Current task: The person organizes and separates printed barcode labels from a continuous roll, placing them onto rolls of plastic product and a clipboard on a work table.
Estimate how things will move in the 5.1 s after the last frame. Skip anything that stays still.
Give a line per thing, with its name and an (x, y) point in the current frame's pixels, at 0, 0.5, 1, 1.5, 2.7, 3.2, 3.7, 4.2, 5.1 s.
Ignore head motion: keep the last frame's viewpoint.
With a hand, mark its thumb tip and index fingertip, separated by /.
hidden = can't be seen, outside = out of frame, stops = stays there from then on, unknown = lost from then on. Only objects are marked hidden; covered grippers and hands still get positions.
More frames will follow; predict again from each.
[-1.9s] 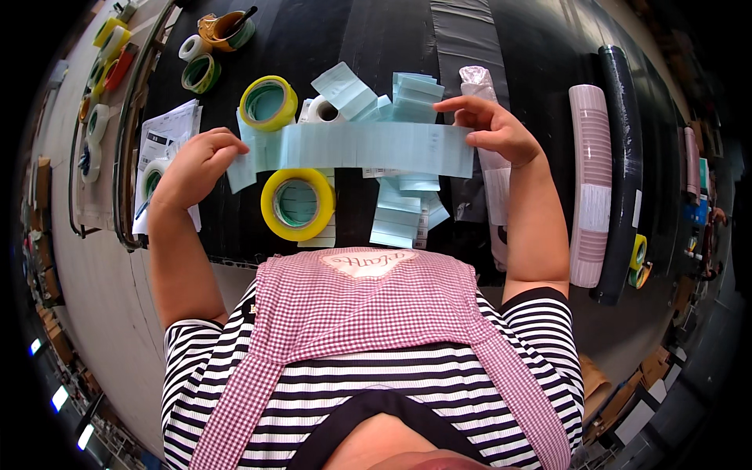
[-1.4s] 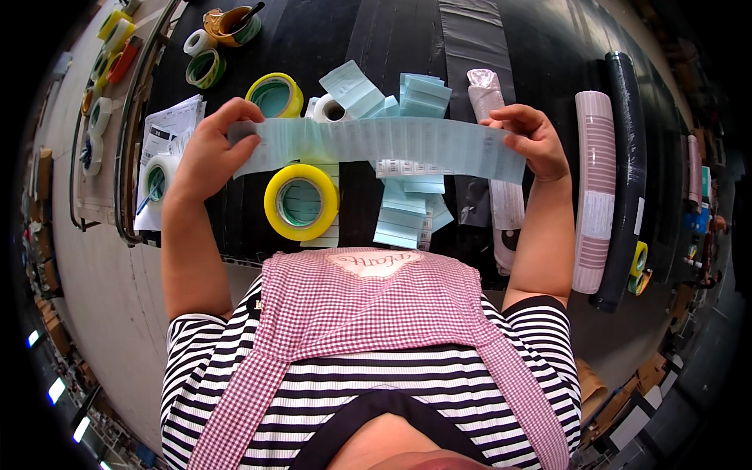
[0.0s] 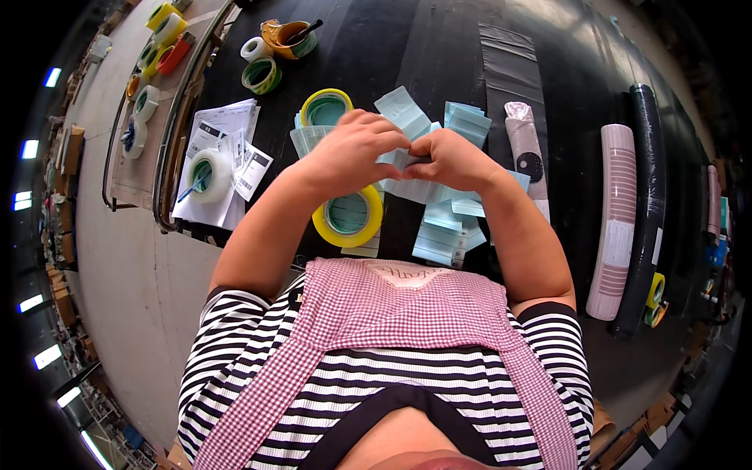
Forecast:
long blue-backed barcode label strip: (405, 179) (415, 180) (384, 160) (403, 146) (374, 110) (360, 145) (362, 147) (351, 144) (407, 159)
left hand: (394, 166)/(399, 147) (414, 155)/(407, 152) (392, 130)/(381, 130) (393, 101)/(388, 100) (351, 69)/(349, 59) (313, 119)/(312, 115) (283, 123)/(282, 118) (284, 119)/(282, 111) (240, 93)/(242, 85)
right hand: (411, 176)/(412, 168) (420, 160)/(424, 169) (430, 152)/(429, 158) (434, 149)/(423, 140) (430, 171)/(417, 156) (451, 192)/(443, 171) (472, 192)/(466, 174) (432, 176)/(426, 157) (454, 166)/(458, 173)

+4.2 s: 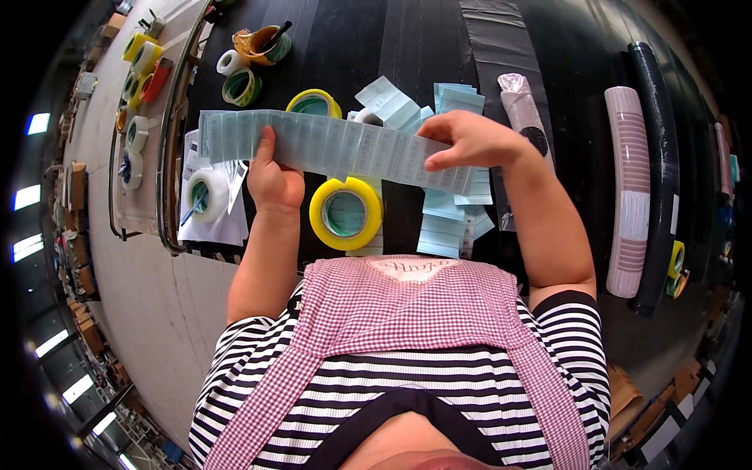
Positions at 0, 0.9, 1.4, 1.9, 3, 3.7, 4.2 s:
long blue-backed barcode label strip: (338, 145) (397, 153) (411, 197) (414, 193) (397, 184) (347, 151) (393, 164)
left hand: (266, 130)/(265, 121) (215, 115)/(217, 105) (406, 193)/(415, 176) (417, 176)/(415, 163) (386, 173)/(389, 160) (338, 116)/(343, 103) (371, 127)/(386, 117)
right hand: (428, 166)/(419, 146) (448, 153)/(454, 160) (446, 179)/(444, 175) (434, 168)/(431, 167) (438, 160)/(444, 161) (466, 144)/(452, 129) (409, 139)/(401, 133)

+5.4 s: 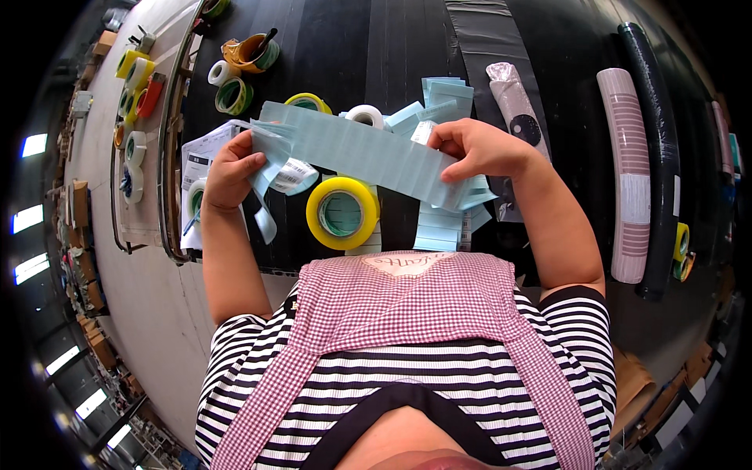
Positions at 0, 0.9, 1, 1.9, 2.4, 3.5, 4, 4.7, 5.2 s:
long blue-backed barcode label strip: (362, 153) (357, 146) (350, 142) (390, 125) (407, 152) (323, 157) stops
large yellow tape roll: (342, 213) (342, 213) (342, 213) (342, 213) (341, 212) (336, 205) (325, 200) stops
short blue-backed barcode label strip: (405, 120) (405, 120) (405, 120) (405, 120) (405, 120) (405, 120) (405, 120) (422, 108) (389, 105)
left hand: (262, 155)/(272, 132) (272, 169)/(284, 137) (285, 170)/(300, 136) (372, 114)/(350, 72) (329, 206)/(317, 188) (318, 200)/(311, 180) (391, 178)/(404, 160) (403, 120)/(404, 112) (420, 184)/(417, 161)
right hand: (445, 182)/(430, 160) (455, 185)/(424, 147) (412, 162)/(400, 116) (384, 137)/(382, 114) (413, 145)/(392, 143) (382, 209)/(371, 183) (475, 152)/(469, 143) (469, 184)/(473, 128) (469, 195)/(477, 145)

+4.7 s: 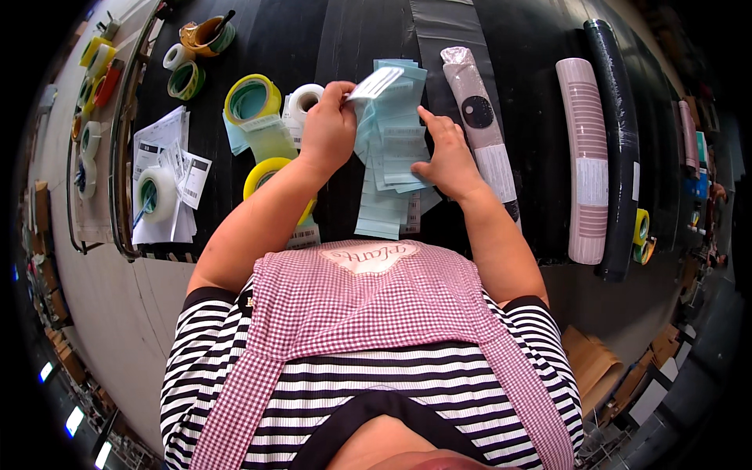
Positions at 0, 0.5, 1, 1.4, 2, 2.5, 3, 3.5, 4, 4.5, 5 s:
bunch of blue-backed barcode label strips: (402, 135) (400, 140) (400, 142) (405, 156) (390, 161) (389, 160) (392, 162) (394, 160) (394, 159) (395, 159) (405, 157)
short blue-backed barcode label strip: (371, 89) (338, 86) stops
left hand: (351, 102)/(353, 94) (367, 166)/(364, 144) (386, 159)/(371, 129) (387, 155)/(385, 150) (375, 134)/(378, 140) (375, 137)/(376, 140) (377, 146)/(378, 143) (365, 150)/(369, 139) (366, 150)/(365, 132) (367, 148)/(365, 130) (365, 140)/(359, 129)
right hand: (418, 167)/(424, 110) (418, 178)/(427, 127) (410, 178)/(426, 132) (414, 165)/(435, 132) (412, 162)/(401, 157) (420, 156)/(401, 159) (420, 149)/(403, 148) (429, 149)/(411, 147) (449, 147)/(428, 141) (431, 156)/(420, 146) (432, 150)/(420, 141)

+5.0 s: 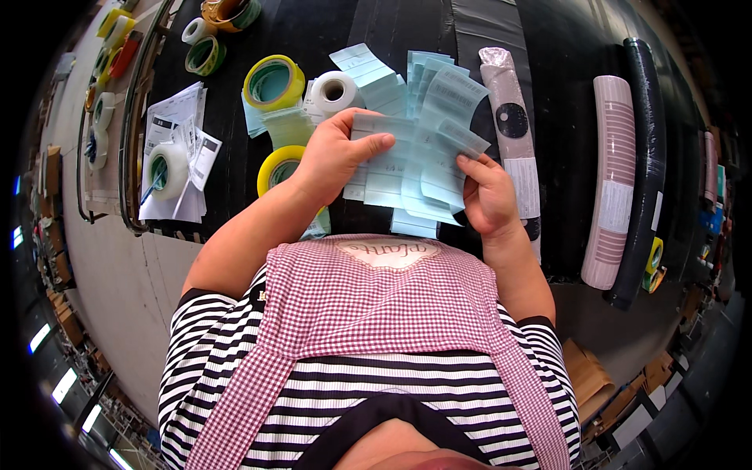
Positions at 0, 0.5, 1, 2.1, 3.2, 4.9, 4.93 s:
bunch of blue-backed barcode label strips: (432, 159) (455, 159) (439, 172) (462, 172) (448, 189) (214, 159) (213, 159)
small blue-backed barcode label piece: (385, 164) (394, 160) (390, 160) (394, 154) (370, 142) (192, 145) (192, 145)
left hand: (393, 137)/(388, 123) (392, 134)/(384, 119) (397, 134)/(386, 121) (374, 115)/(391, 122) (333, 127)/(362, 102) (192, 185)/(176, 176) (192, 185)/(177, 176)
right hand: (462, 155)/(450, 143) (470, 159)/(461, 146) (456, 162)/(445, 148) (461, 166)/(455, 150) (455, 177)/(453, 164) (214, 145)/(212, 142) (214, 146)/(212, 144)

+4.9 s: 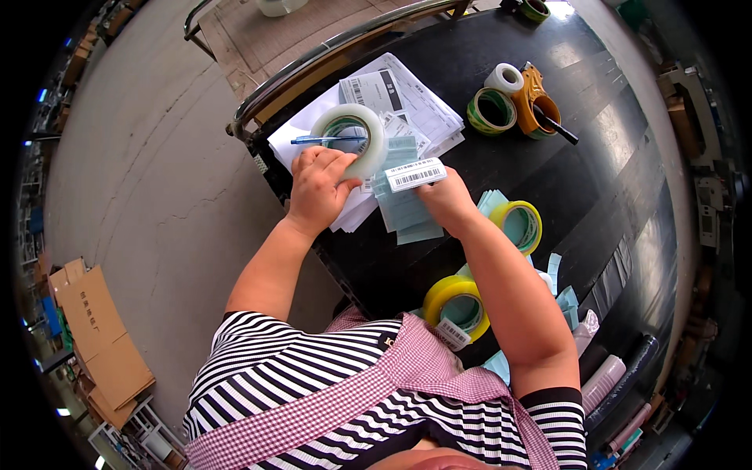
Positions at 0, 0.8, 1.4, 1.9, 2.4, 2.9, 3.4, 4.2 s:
large yellow tape roll: (458, 310) (458, 310) (451, 302) (426, 304) (438, 299) (439, 288) stops
bunch of blue-backed barcode label strips: (409, 200) (520, 356) (512, 314) (475, 302) (475, 303) (496, 286) stops
left hand: (357, 183)/(357, 160) (433, 281)/(436, 263) (437, 281)/(440, 264) (423, 284)/(424, 270) (429, 281)/(434, 266) (434, 273)/(435, 254) (437, 274)/(435, 255) (486, 343)/(501, 317)
right hand: (416, 186)/(411, 176) (516, 344)/(520, 334) (504, 306)/(501, 291) (474, 297)/(475, 287) (461, 302)/(480, 281) (460, 313)/(475, 286) (477, 328)/(483, 312) (500, 363)/(512, 349)

